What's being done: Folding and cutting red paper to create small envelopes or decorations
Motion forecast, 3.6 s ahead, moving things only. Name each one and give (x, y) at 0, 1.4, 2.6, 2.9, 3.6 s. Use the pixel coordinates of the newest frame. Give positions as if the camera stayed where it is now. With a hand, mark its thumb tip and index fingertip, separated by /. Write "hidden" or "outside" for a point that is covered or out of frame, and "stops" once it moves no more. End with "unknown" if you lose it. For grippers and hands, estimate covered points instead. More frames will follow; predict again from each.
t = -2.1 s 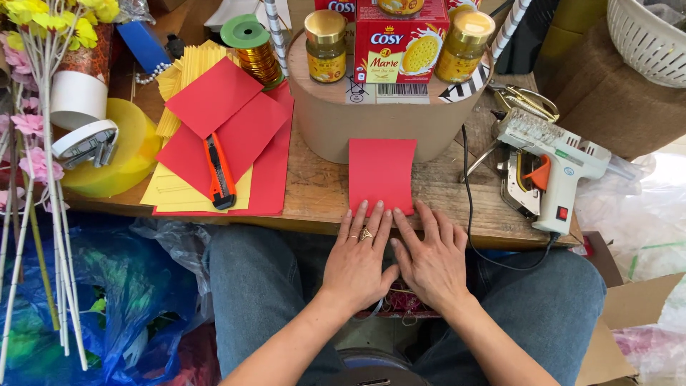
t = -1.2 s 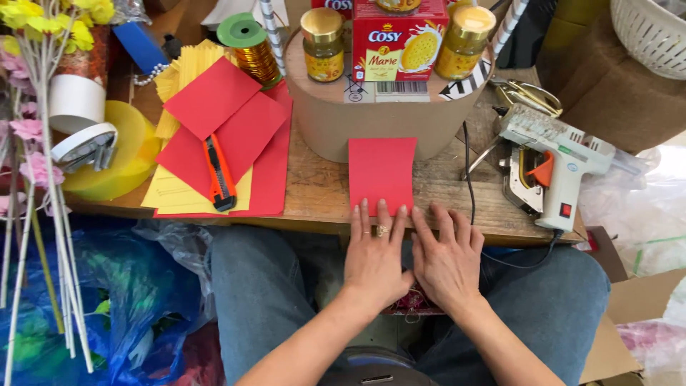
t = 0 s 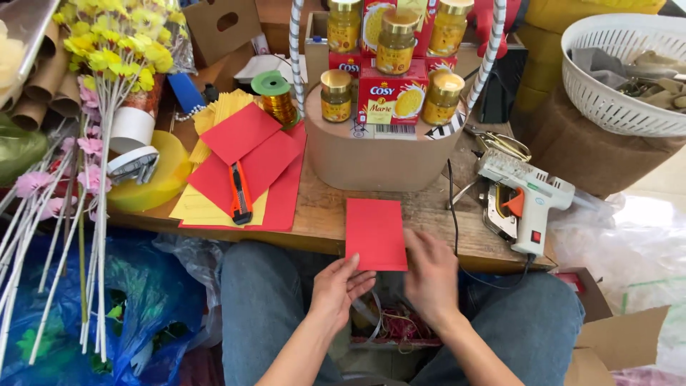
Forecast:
red paper sheet: (375, 234) (384, 205) stops
left hand: (357, 256)/(359, 259) (369, 242)/(374, 237) (367, 231)/(362, 230) stops
right hand: (415, 267)/(405, 231) (403, 241)/(395, 237) (393, 230)/(398, 226) (394, 232)/(397, 227) (388, 249)/(377, 234)

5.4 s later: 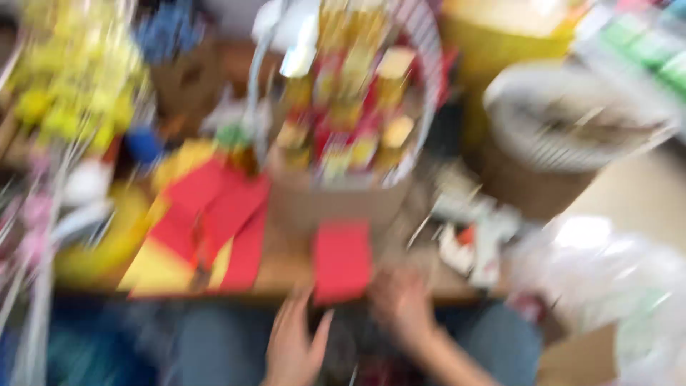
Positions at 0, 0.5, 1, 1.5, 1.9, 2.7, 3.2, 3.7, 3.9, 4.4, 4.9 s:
red paper sheet: (342, 261) (348, 293) (366, 369) (367, 380) outside (377, 346) (376, 342) (375, 345) (377, 343) (377, 338) (373, 327)
left hand: (327, 317)/(311, 285) (343, 302)/(343, 289) outside/(315, 312) outside/(358, 385) outside outside outside (366, 384)/outside (364, 382)/outside (365, 382)/outside (370, 383)/outside
right hand: (403, 276)/(392, 285) (368, 323)/(382, 302) (433, 368)/(420, 355) outside outside outside (409, 381)/outside (414, 374)/(425, 378) (412, 375)/(426, 382) (409, 380)/(426, 385) (396, 384)/(408, 334)

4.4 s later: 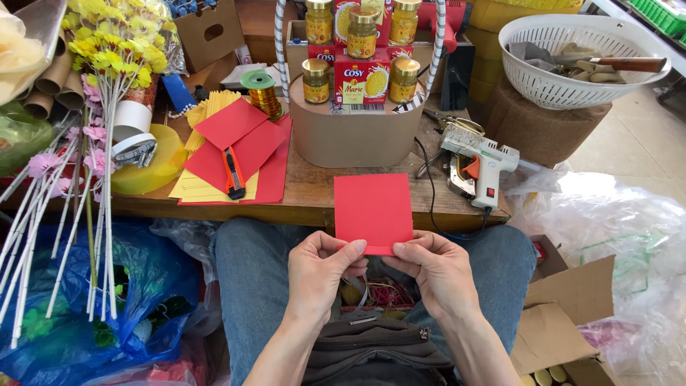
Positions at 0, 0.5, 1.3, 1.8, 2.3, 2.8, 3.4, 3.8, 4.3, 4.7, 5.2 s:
red paper sheet: (373, 213) (370, 203) (374, 205) (368, 204) (371, 195) (371, 194) (385, 184) (359, 196) (371, 184) (380, 201) (393, 251)
left hand: (362, 242)/(345, 252) (366, 239)/(353, 249) (372, 244)/(348, 252) (355, 241)/(331, 242) (345, 232)/(334, 225) (344, 235)/(326, 223) (355, 232)/(326, 206) (337, 210)/(342, 201) (360, 230)/(350, 205) (374, 244)/(372, 232) (352, 255)/(361, 235)
right hand: (397, 247)/(410, 249) (386, 242)/(399, 219) (393, 243)/(407, 218) (404, 239)/(406, 211) (398, 238)/(409, 206) (413, 232)/(427, 207) (397, 231)/(397, 220) (417, 231)/(446, 192) (399, 222)/(427, 177) (385, 246)/(385, 237) (410, 240)/(396, 232)

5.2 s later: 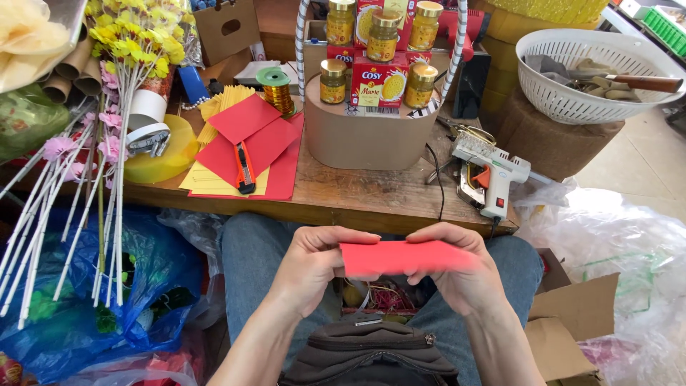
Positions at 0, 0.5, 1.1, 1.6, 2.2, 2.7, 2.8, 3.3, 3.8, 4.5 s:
red paper sheet: (405, 257) (391, 296) (394, 285) (396, 276) (387, 272) (384, 274) (382, 273) (378, 268) (382, 261) (377, 279)
left hand: (364, 258)/(374, 239) (360, 254)/(383, 242) (380, 251)/(378, 236) (382, 251)/(382, 228) (377, 252)/(380, 230) (374, 240)/(377, 233) (372, 238)/(375, 232) (372, 232)/(374, 213) (376, 242)/(373, 218) (371, 245)/(369, 235)
right hand: (423, 248)/(410, 239) (406, 262)/(398, 240) (408, 251)/(403, 235) (407, 249)/(408, 230) (403, 250)/(402, 233) (401, 245)/(397, 237) (400, 244)/(397, 238) (394, 253)/(397, 222) (399, 242)/(402, 221) (393, 238)/(392, 231)

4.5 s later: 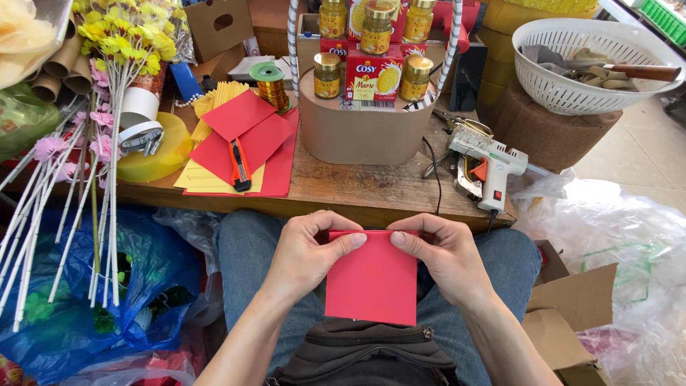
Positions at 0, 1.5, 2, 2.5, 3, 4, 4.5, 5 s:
red paper sheet: (371, 277) (321, 265) (356, 261) (349, 196) (372, 200) (368, 199) (369, 223) (370, 227)
left hand: (365, 243)/(363, 232) (304, 221)/(301, 215) (335, 237)/(334, 224) (336, 227)/(318, 199) (365, 246)/(349, 243) (360, 243)/(355, 222) (356, 237)/(342, 236) (359, 252)/(330, 259)
right hand: (387, 235)/(386, 228) (430, 216)/(421, 212) (371, 227)/(370, 217) (384, 253)/(418, 194) (390, 245)/(424, 219) (393, 242)/(396, 225) (399, 238)/(403, 233) (378, 257)/(401, 218)

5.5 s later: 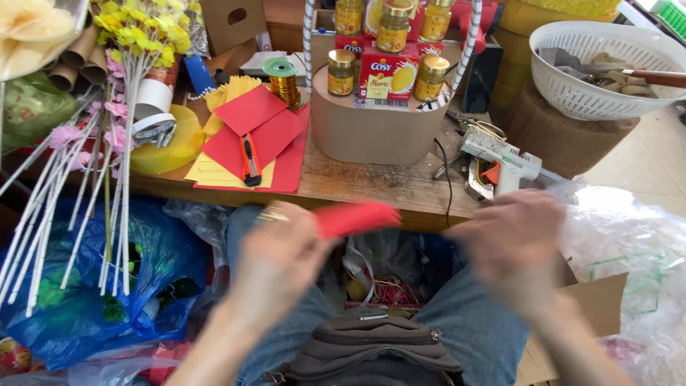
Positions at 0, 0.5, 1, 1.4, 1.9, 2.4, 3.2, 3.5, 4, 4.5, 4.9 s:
red paper sheet: (354, 219) (377, 221) (387, 209) (390, 217) (406, 289) (400, 286) (396, 267) (396, 268) (392, 273) (393, 267) (392, 278)
left hand: (330, 236)/(312, 243) (338, 237)/(342, 263) (384, 261)/(378, 229) (380, 254)/(377, 238) (349, 256)/(368, 253) (351, 269)/(378, 231) (383, 247)/(385, 234) (395, 247)/(389, 239) (392, 244)/(389, 240) (394, 245)/(396, 241) (395, 244)/(396, 242)
right hand: (468, 216)/(440, 237) (400, 244)/(400, 244) (411, 249)/(407, 245) (412, 253)/(408, 245) (454, 251)/(436, 244) (412, 257)/(407, 241) (408, 250)/(409, 237) (406, 252)/(408, 237) (411, 248)/(407, 236) (413, 250)/(408, 239) (413, 247)/(413, 236)

